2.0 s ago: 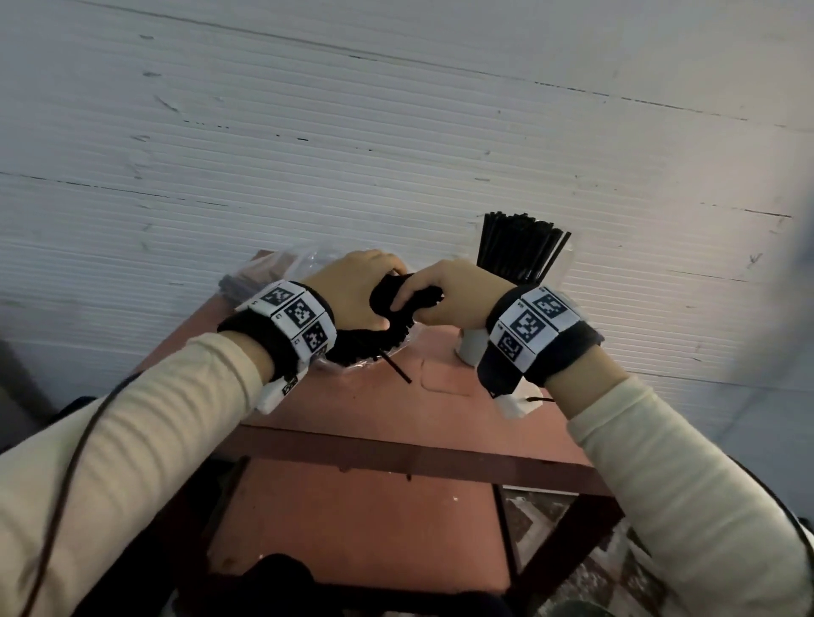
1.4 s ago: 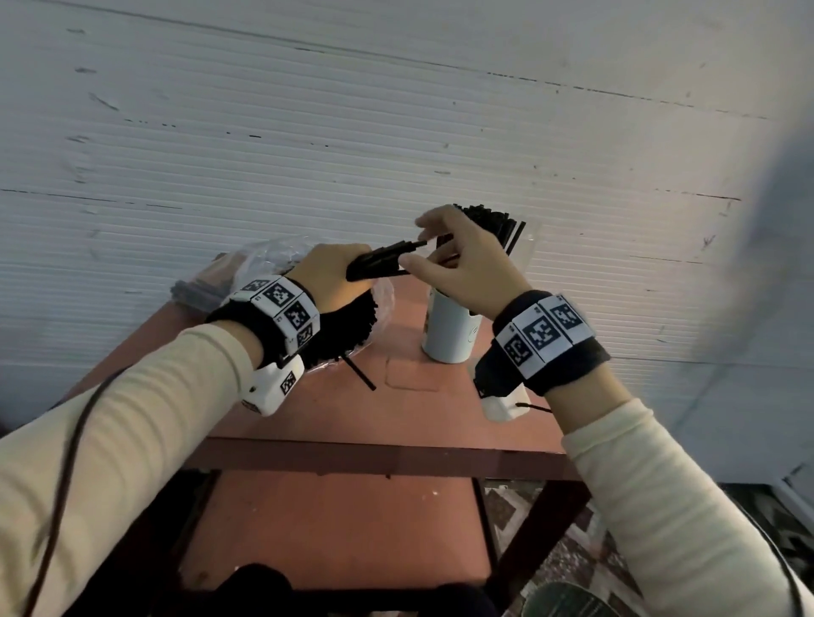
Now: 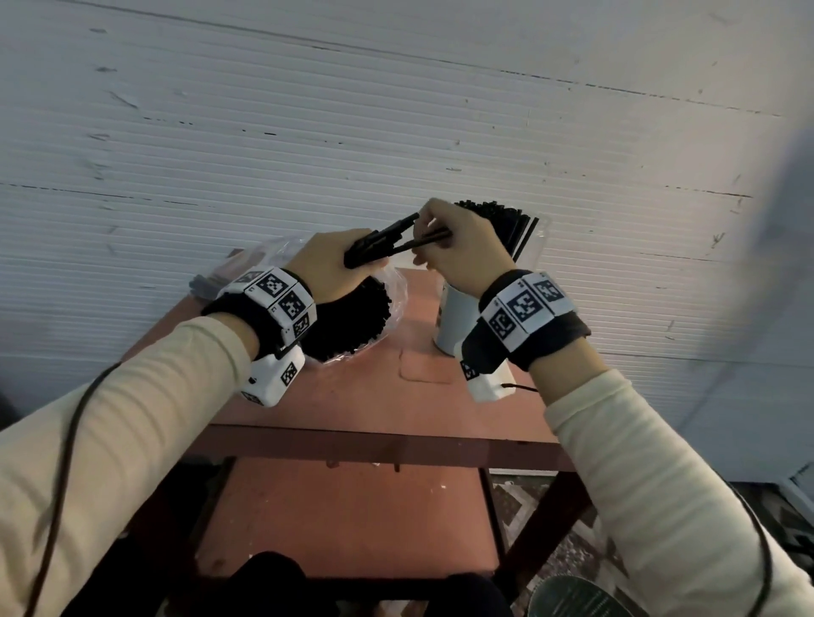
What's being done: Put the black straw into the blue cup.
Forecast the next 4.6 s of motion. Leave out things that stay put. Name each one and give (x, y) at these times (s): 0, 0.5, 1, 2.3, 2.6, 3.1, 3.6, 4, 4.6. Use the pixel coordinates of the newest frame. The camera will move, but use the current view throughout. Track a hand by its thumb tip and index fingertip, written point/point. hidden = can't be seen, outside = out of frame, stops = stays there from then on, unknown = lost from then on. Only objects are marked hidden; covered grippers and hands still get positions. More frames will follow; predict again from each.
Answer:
bundle of black straws: (366, 251) (421, 233) (427, 302) (420, 307) (432, 265) (527, 220) (525, 207) (515, 216) (496, 240)
left hand: (386, 257)/(373, 265) (458, 229)/(453, 243) (468, 298)/(464, 293) (456, 330)/(440, 349) (473, 301)/(453, 319) (503, 309)/(448, 235) (491, 315)/(457, 249) (488, 317)/(486, 277) (485, 318)/(480, 277)
right hand: (427, 248)/(419, 240) (468, 144)/(465, 79) (435, 188)/(423, 169) (408, 248)/(409, 226) (428, 254)/(463, 186) (502, 207)/(514, 218) (508, 184)/(521, 196) (499, 191)/(512, 204) (477, 222)/(502, 220)

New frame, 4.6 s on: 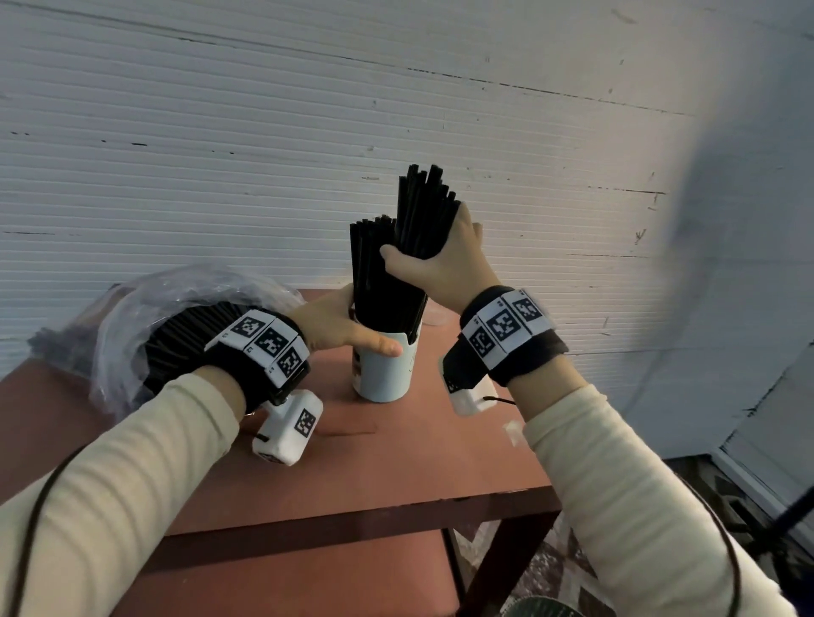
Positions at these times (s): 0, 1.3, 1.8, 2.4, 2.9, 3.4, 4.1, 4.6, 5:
bundle of black straws: (412, 261) (404, 269) (405, 268) (400, 274) hidden hidden hidden hidden hidden
left hand: (405, 353)/(401, 302) (399, 353)/(390, 306) (409, 356)/(393, 305) (399, 353)/(390, 306) (391, 354)/(370, 296) (381, 355)/(364, 301) stops
right hand: (383, 243)/(413, 240) (435, 207)/(433, 191) (422, 215)/(426, 175) (398, 215)/(395, 173) (385, 227)/(390, 185) (384, 211)/(382, 185) (387, 211)/(397, 165) (420, 187)/(420, 152) (418, 191)/(411, 193)

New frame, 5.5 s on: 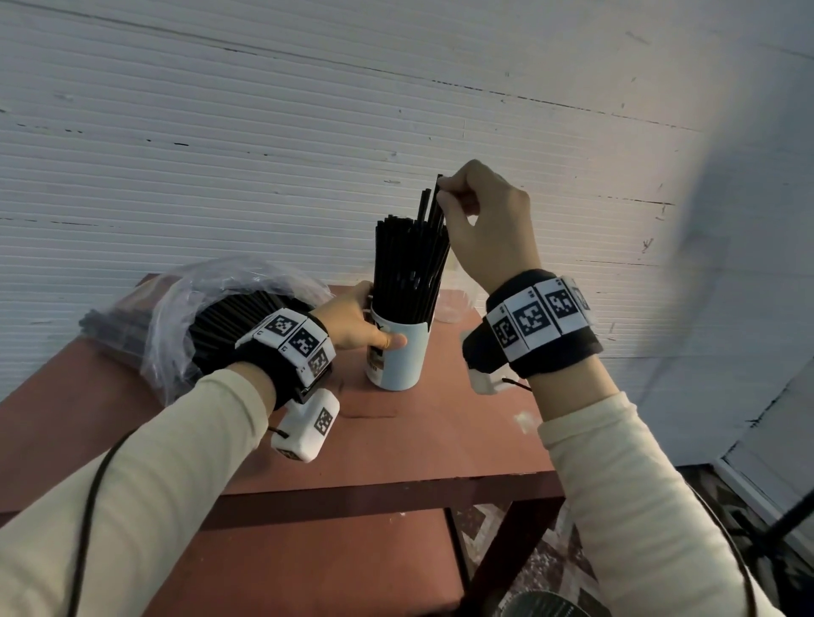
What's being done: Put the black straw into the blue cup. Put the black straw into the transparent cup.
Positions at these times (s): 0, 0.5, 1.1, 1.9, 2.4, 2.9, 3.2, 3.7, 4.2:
light blue cup: (397, 354) (397, 354) (397, 354) (397, 354) (397, 354) (397, 354) (397, 354) (397, 354) (379, 344)
plastic bag of black straws: (221, 326) (221, 326) (221, 326) (221, 326) (221, 326) (221, 326) (221, 326) (221, 326) (205, 343)
left hand: (408, 345)/(389, 295) (406, 344)/(392, 292) (405, 345)/(394, 292) (405, 346)/(395, 297) (406, 345)/(395, 298) (399, 346)/(393, 299) (408, 347)/(398, 299) (309, 258)/(321, 227) (207, 307)/(245, 276)
right hand: (450, 195)/(448, 197) (440, 214)/(435, 220) (431, 208)/(424, 191) (440, 224)/(423, 218) (414, 223)/(413, 190) (416, 224)/(415, 198) (423, 223)/(412, 217) (409, 296)/(456, 247) (379, 328)/(390, 290)

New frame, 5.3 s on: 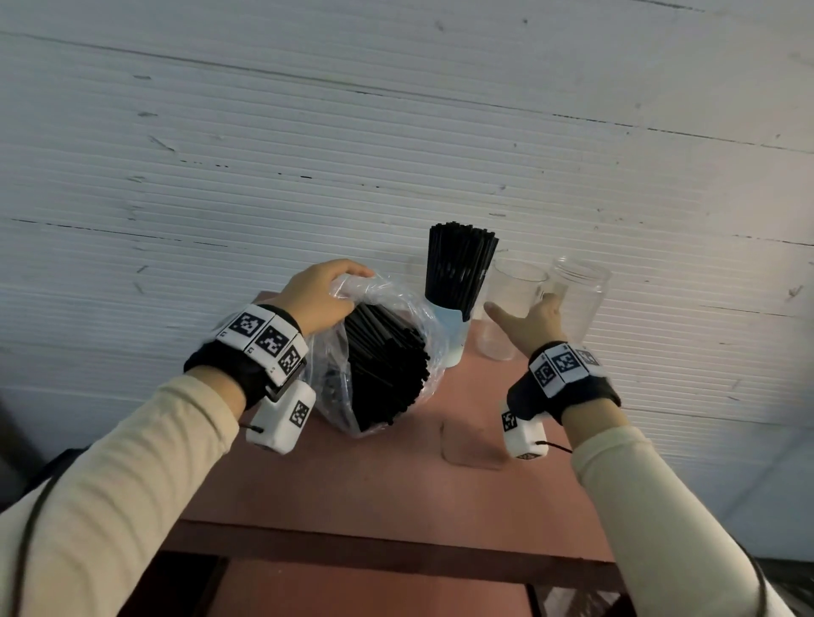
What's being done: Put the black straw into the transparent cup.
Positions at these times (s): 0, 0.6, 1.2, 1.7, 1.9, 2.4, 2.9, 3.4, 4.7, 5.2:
transparent cup: (507, 309) (504, 304) (504, 365) stops
plastic bag of black straws: (369, 354) (370, 347) (361, 387) (323, 382) (323, 387) (314, 385) (299, 379) (322, 383) (363, 381) (363, 381)
bundle of black straws: hidden hidden hidden hidden hidden hidden (331, 335) (351, 337) (393, 310) (416, 316)
single black straw: hidden hidden hidden hidden hidden hidden hidden hidden (363, 470) (452, 301)
left hand: (347, 300)/(373, 272) (348, 302)/(372, 274) (325, 367)/(371, 300) (257, 325)/(315, 296) (261, 330)/(317, 296) (289, 324)/(330, 284) (298, 319)/(337, 285) (316, 336)/(332, 288) (412, 315)/(401, 309) (431, 316)/(430, 323)
right hand: (490, 303)/(548, 298) (492, 295)/(548, 293) (499, 339)/(535, 326) (498, 345)/(537, 326) (491, 329)/(564, 301) (331, 344)/(343, 348) (342, 349)/(321, 338) (382, 350)/(364, 346) (360, 450)/(357, 450) (478, 307)/(476, 298)

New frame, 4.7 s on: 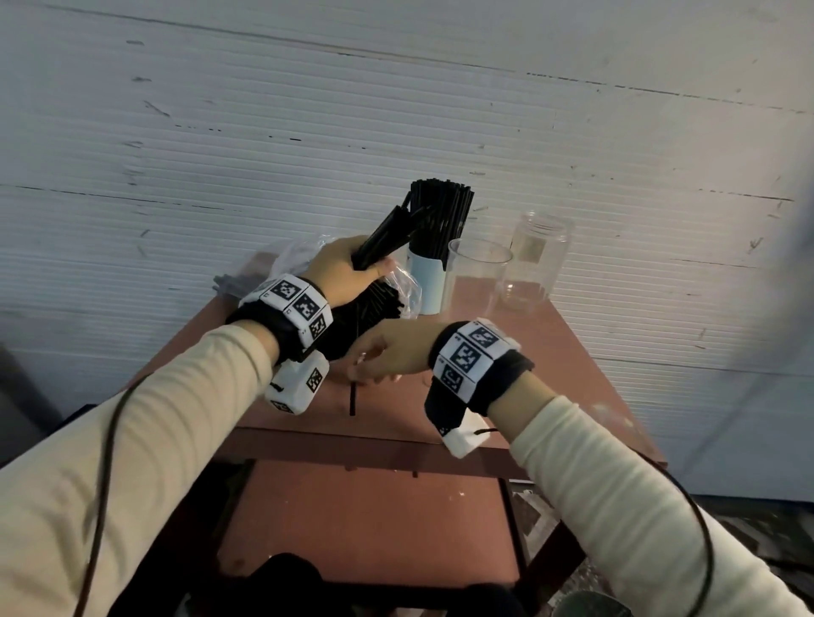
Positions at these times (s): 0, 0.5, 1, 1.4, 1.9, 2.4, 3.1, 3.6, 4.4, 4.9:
plastic bag of black straws: (346, 299) (346, 299) (346, 299) (346, 299) (346, 299) (346, 299) (346, 299) (346, 299) (317, 301) (320, 301)
bundle of black straws: (375, 249) (394, 250) (459, 274) (456, 312) (470, 296) (573, 173) (486, 261) (457, 257) stops
single black straw: (354, 388) (426, 239) hidden hidden hidden hidden hidden hidden hidden hidden
left hand: (394, 258)/(385, 255) (410, 257)/(410, 264) (486, 291)/(482, 292) (481, 347)/(471, 335) (489, 333)/(468, 342) (506, 274)/(468, 213) (494, 287)/(461, 240) (387, 239)/(401, 219) (287, 275)/(325, 246) (291, 274)/(331, 242)
right hand: (350, 371)/(348, 373) (448, 245)/(446, 236) (488, 190)/(465, 134) (437, 253)/(423, 237) (436, 274)/(486, 180) (526, 169)/(535, 174) (462, 236)/(481, 241) (435, 209)/(433, 211) (318, 310)/(307, 286) (339, 301)/(324, 290)

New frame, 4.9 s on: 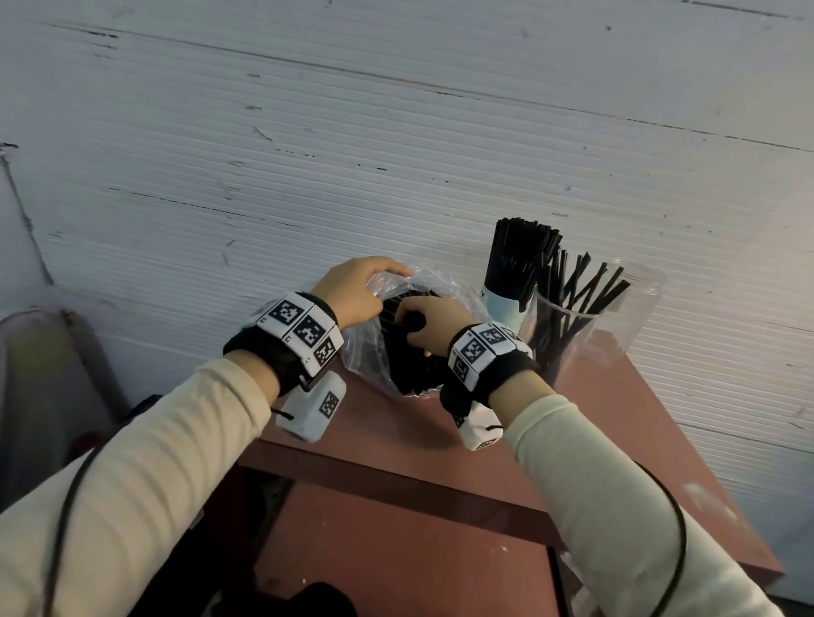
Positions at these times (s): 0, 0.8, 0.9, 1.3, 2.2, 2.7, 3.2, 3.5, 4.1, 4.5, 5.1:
bundle of black straws: (407, 318) (484, 333) (507, 331) (577, 312) (573, 377) (609, 368) (790, 223) (697, 233) (625, 309) stops
left hand: (372, 302)/(416, 274) (462, 357)/(480, 304) (484, 333)/(487, 320) (556, 325)/(549, 321) (561, 395)/(560, 385) (587, 404)/(561, 415) (606, 342)/(526, 264) (591, 333)/(536, 271) (582, 336)/(549, 283) (586, 336)/(543, 283) (453, 268)/(476, 255)
right hand: (414, 333)/(399, 320) (489, 350)/(474, 339) (505, 349)/(492, 332) (586, 238)/(588, 225) (541, 303)/(534, 294) (546, 330)/(545, 295) (684, 199)/(703, 204) (629, 211)/(643, 220) (581, 238)/(619, 203) (587, 243)/(567, 243) (490, 296)/(470, 295)

